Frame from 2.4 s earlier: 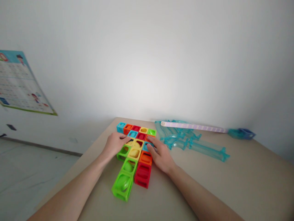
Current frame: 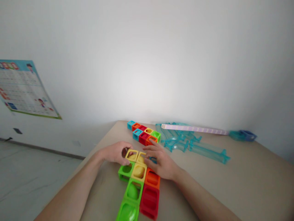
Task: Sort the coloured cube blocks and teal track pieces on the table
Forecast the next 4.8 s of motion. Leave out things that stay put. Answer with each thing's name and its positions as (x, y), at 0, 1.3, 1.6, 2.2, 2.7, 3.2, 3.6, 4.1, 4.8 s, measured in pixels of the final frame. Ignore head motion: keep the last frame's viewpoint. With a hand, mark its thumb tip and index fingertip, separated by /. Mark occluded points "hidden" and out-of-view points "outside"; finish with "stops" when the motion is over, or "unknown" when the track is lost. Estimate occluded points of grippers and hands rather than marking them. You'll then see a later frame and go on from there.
multicoloured eight-cube block cluster: (144, 133) (142, 137) (140, 139) (141, 138) (138, 136) stops
green, yellow, orange and blue cube cluster: (139, 179) (147, 187) (148, 188) (141, 170) (139, 162) (138, 160) (138, 164) (141, 158) (140, 147)
yellow and green cube pair: (128, 164) (125, 135) (124, 137) (124, 139) (123, 141) (118, 138) stops
red cube block: (150, 201) (162, 208) (163, 208) (146, 192) (134, 181) (133, 177) (136, 184) (134, 173) (132, 158)
left hand: (128, 161)/(128, 155) (123, 130)/(125, 126) (124, 131)/(127, 126) (133, 133)/(128, 133) (126, 129)/(124, 130) (134, 152)/(136, 152) (136, 169)/(144, 160) (128, 137)/(130, 140) (131, 144)/(137, 142)
right hand: (145, 160)/(145, 164) (150, 168)/(153, 174) (151, 168)/(153, 174) (152, 155)/(155, 162) (154, 154)/(155, 160) (155, 154)/(156, 161) (154, 153)/(154, 158) (158, 152)/(158, 157) (153, 152)/(154, 143)

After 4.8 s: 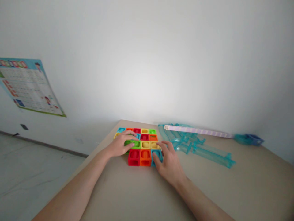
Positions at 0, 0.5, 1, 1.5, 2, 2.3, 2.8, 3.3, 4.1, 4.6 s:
yellow and green cube pair: (120, 136) (123, 134) (127, 133) (129, 132) (129, 132) (129, 132) (129, 132) (127, 135) (125, 139) (124, 136)
red cube block: (134, 158) (134, 155) (135, 153) (125, 156) (117, 146) (120, 142) (121, 141) (120, 144) (117, 151) (117, 146)
left hand: (134, 143)/(139, 142) (139, 160)/(135, 156) (138, 158)/(132, 155) (128, 149)/(121, 150) (119, 130)/(117, 136) (115, 124)/(120, 129) (117, 124)/(120, 129) (136, 138)/(137, 132) (125, 126)/(128, 126) (151, 160)/(153, 142)
right hand: (156, 152)/(157, 144) (147, 160)/(145, 143) (148, 158)/(146, 142) (150, 156)/(148, 141) (150, 157)/(147, 141) (149, 157)/(147, 142) (148, 158)/(146, 144) (143, 160)/(146, 142) (148, 159)/(146, 146) (158, 144)/(155, 140)

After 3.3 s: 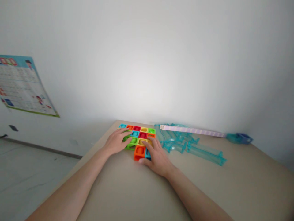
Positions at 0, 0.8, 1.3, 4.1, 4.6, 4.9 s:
multicoloured eight-cube block cluster: (140, 131) (140, 137) (138, 134) (130, 120) stops
green, yellow, orange and blue cube cluster: (139, 144) (140, 151) (143, 149) (128, 128) stops
yellow and green cube pair: (124, 135) (121, 140) (120, 137) (118, 120) stops
red cube block: (116, 144) (113, 151) (112, 147) (111, 126) stops
purple and white striped stick: (193, 131) (193, 131) (193, 131) (267, 185) (263, 171) (263, 171)
curved teal track piece: (175, 145) (175, 145) (175, 145) (175, 145) (170, 147) (171, 151)
left hand: (132, 138)/(133, 133) (121, 126)/(124, 126) (147, 160)/(149, 142) (155, 154)/(160, 152) (154, 152)/(156, 141) (158, 152)/(159, 141)
right hand: (139, 160)/(142, 142) (144, 159)/(142, 146) (154, 144)/(151, 140) (283, 204)/(259, 183) (170, 152)/(169, 146) (179, 147)/(173, 139)

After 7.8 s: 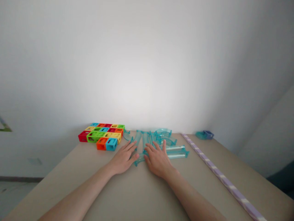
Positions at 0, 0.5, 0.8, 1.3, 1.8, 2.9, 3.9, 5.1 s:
curved teal track piece: (142, 158) (139, 159) (143, 165) (146, 167) (144, 164) (138, 148) (138, 145) hidden
long straight teal track piece: (175, 152) (175, 152) (175, 152) (175, 152) (175, 152) (177, 155) (149, 145) (149, 145)
curved teal track piece: (163, 132) (163, 132) (163, 132) (163, 132) (163, 132) (163, 132) (163, 132) (156, 130)
curved teal track piece: (169, 141) (169, 141) (169, 141) (169, 141) (169, 141) (169, 141) (170, 143) (160, 145)
left hand: (138, 155)/(138, 147) (139, 165)/(140, 146) (138, 165)/(140, 156) (140, 167)/(145, 154) (140, 162)/(142, 151) (134, 153)/(137, 141) (138, 157)/(140, 142) (140, 170)/(147, 151)
right hand: (145, 156)/(144, 151) (143, 157)/(141, 148) (150, 150)/(151, 147) (149, 152)/(149, 151) (151, 151)/(146, 140) (161, 159)/(157, 149) (175, 146)/(175, 135) (164, 132)/(161, 126)

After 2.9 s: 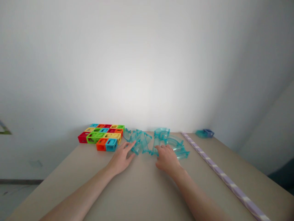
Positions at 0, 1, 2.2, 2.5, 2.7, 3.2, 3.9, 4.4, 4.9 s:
yellow and green cube pair: (93, 130) (93, 130) (93, 130) (93, 130) (93, 130) (93, 130) (93, 130) (92, 129) (87, 133)
red cube block: (84, 138) (84, 138) (84, 138) (84, 138) (84, 138) (84, 138) (84, 138) (82, 138) (77, 143)
long straight teal track piece: (176, 153) (148, 144) (148, 144) (148, 144) (148, 144) (148, 144) (148, 144) hidden hidden
curved teal track piece: (162, 131) (162, 131) (156, 129) (161, 132) (161, 134) (163, 134) stops
curved teal track piece: (175, 141) (170, 142) (160, 144) (164, 148) stops
left hand: (133, 153)/(136, 141) (137, 156)/(140, 142) (139, 170)/(146, 151) (138, 170)/(146, 153) (138, 170)/(146, 153) (138, 172)/(145, 154) (122, 145)/(128, 148) (112, 139)/(110, 135) (108, 141)/(105, 141)
right hand: (161, 158)/(156, 148) (175, 145)/(174, 134) (163, 132)/(161, 125) (166, 134)/(166, 129) (166, 134)/(167, 132) (163, 135)/(164, 133) (134, 164)/(130, 161) (143, 152)/(143, 140) (143, 154)/(136, 149)

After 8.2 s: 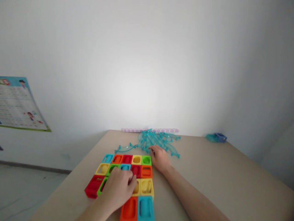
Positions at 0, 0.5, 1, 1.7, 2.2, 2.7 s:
multicoloured eight-cube block cluster: (130, 163) (135, 171) stops
green, yellow, orange and blue cube cluster: (131, 192) (137, 200) stops
yellow and green cube pair: (107, 169) (113, 178) stops
red cube block: (94, 187) (100, 199) stops
left hand: (134, 175)/(128, 190) (127, 146)/(126, 151) (123, 155)/(127, 157) (126, 164)/(132, 164) stops
right hand: (152, 150)/(148, 149) (151, 154)/(148, 155) (155, 158)/(150, 158) (140, 166)/(142, 170) (140, 167)/(140, 169) (137, 169)/(139, 164)

